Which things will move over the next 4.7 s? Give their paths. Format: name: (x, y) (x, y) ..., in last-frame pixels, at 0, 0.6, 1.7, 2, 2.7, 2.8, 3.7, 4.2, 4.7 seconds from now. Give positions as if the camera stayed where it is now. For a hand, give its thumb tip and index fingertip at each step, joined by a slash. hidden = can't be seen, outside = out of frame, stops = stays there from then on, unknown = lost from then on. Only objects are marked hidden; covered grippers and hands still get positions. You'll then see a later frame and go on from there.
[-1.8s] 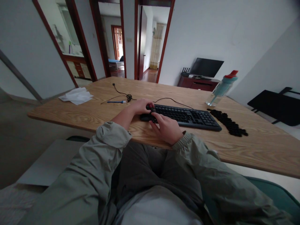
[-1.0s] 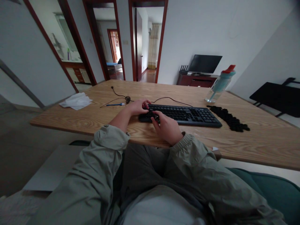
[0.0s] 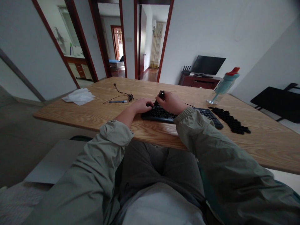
slim black hand tool: (160, 97) (159, 95) (158, 93) (160, 93) (178, 99) (186, 99) outside outside (238, 113)
small black keycap: hidden hidden hidden hidden (163, 103) (170, 102) (262, 136) (248, 134) hidden
left hand: (149, 108)/(154, 107) (151, 108)/(153, 107) (151, 109)/(153, 108) (152, 109)/(154, 108) (147, 96)/(147, 96) (145, 97)/(146, 98) (143, 99)/(143, 100) (144, 98)/(143, 99) (147, 100)/(145, 101)
right hand: (157, 98)/(159, 103) (155, 97)/(156, 101) (151, 94)/(152, 99) (153, 94)/(153, 99) (171, 95)/(172, 98) (179, 94)/(180, 98) (290, 122)/(291, 130) (279, 128)/(275, 127) unknown

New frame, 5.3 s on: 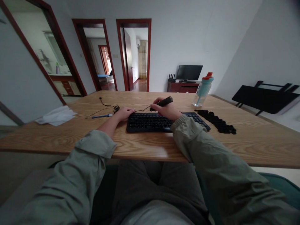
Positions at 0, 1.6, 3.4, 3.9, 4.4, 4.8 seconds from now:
slim black hand tool: (163, 103) (158, 121) (158, 121) (158, 121) (158, 121) (154, 122)
left hand: (135, 110)/(135, 115) (132, 190)/(135, 178) (156, 196)/(162, 194) (156, 194)/(161, 197) (140, 121)/(143, 119) (129, 112)/(131, 112)
right hand: (151, 105)/(154, 107) (192, 192)/(187, 181) (170, 163)/(168, 157) (172, 170)/(174, 162) (166, 149)/(153, 141) (156, 118)/(149, 118)

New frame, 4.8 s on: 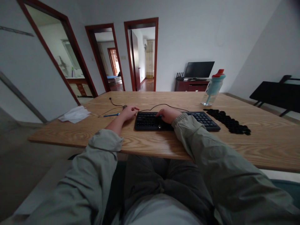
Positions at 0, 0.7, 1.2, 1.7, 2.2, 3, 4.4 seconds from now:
slim black hand tool: (161, 121) (169, 99) (167, 104) (162, 109) (160, 113) (188, 107) (180, 107)
left hand: (137, 112)/(138, 111) (160, 115)/(161, 106) (154, 113)/(154, 109) (151, 111)/(151, 109) (153, 110)/(152, 100) (139, 108)/(140, 106) (176, 118)/(171, 120)
right hand: (163, 117)/(155, 117) (161, 104)/(162, 103) (163, 104)/(164, 106) (164, 109)/(165, 108) (160, 117)/(159, 114) (197, 93)/(190, 101) (190, 92)/(181, 102)

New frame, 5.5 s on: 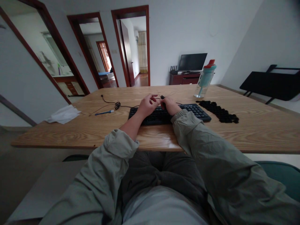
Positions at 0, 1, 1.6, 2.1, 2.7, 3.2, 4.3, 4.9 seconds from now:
slim black hand tool: (163, 100) (144, 100) (144, 101) (144, 103) (143, 102) (137, 100) (129, 98) (125, 94)
left hand: (161, 100)/(158, 97) (140, 93)/(143, 95) (140, 93)/(143, 97) (141, 95)/(142, 98) (141, 95)/(142, 98) (136, 92)/(138, 94) (133, 99)/(131, 101) (130, 92)/(128, 99)
right hand: (161, 99)/(162, 103) (152, 110)/(151, 110) (149, 112)/(149, 110) (147, 114)/(147, 109) (148, 112)/(147, 106) (160, 105)/(159, 103) (161, 104)/(161, 105) (168, 101)/(168, 103)

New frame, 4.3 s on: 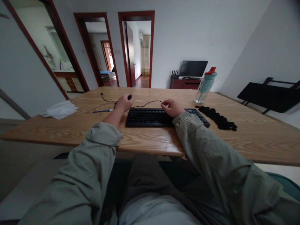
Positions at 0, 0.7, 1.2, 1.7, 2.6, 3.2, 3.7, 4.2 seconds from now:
slim black hand tool: (129, 98) (126, 94) (128, 95) (139, 100) (144, 103) (152, 99) stops
left hand: (133, 99)/(132, 101) (131, 92)/(129, 99) (132, 97)/(130, 99) (143, 96)/(143, 98) (145, 90)/(148, 96) (152, 103)/(151, 102) (152, 103)/(150, 102) (150, 106)/(152, 101)
right hand: (162, 106)/(161, 107) (169, 104)/(168, 106) (168, 104)/(169, 108) (139, 107)/(141, 109) (145, 103)/(143, 105) (153, 100)/(153, 102) (154, 101)/(154, 101) (149, 107)/(150, 103)

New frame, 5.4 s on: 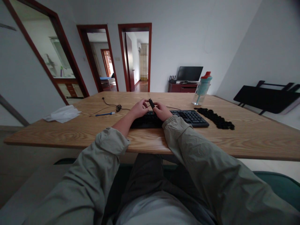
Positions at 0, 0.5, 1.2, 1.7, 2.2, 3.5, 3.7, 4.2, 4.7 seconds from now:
slim black hand tool: (153, 106) (151, 108) (150, 110) (153, 107) (160, 123) (174, 100) (166, 107) (168, 111) (167, 111)
left hand: (147, 110)/(149, 102) (142, 106)/(143, 98) (141, 106)/(142, 99) (136, 107)/(137, 101) (136, 111)/(135, 114) (150, 112)/(145, 117) (148, 111)/(143, 119) (146, 116)/(145, 118) (146, 116)/(145, 118)
right hand: (153, 108)/(150, 105) (152, 109)/(149, 107) (151, 111)/(147, 110) (155, 107)/(149, 102) (164, 128)/(156, 117) (166, 101)/(168, 102) (156, 107)/(160, 109) (157, 110)/(162, 112) (157, 111)/(161, 112)

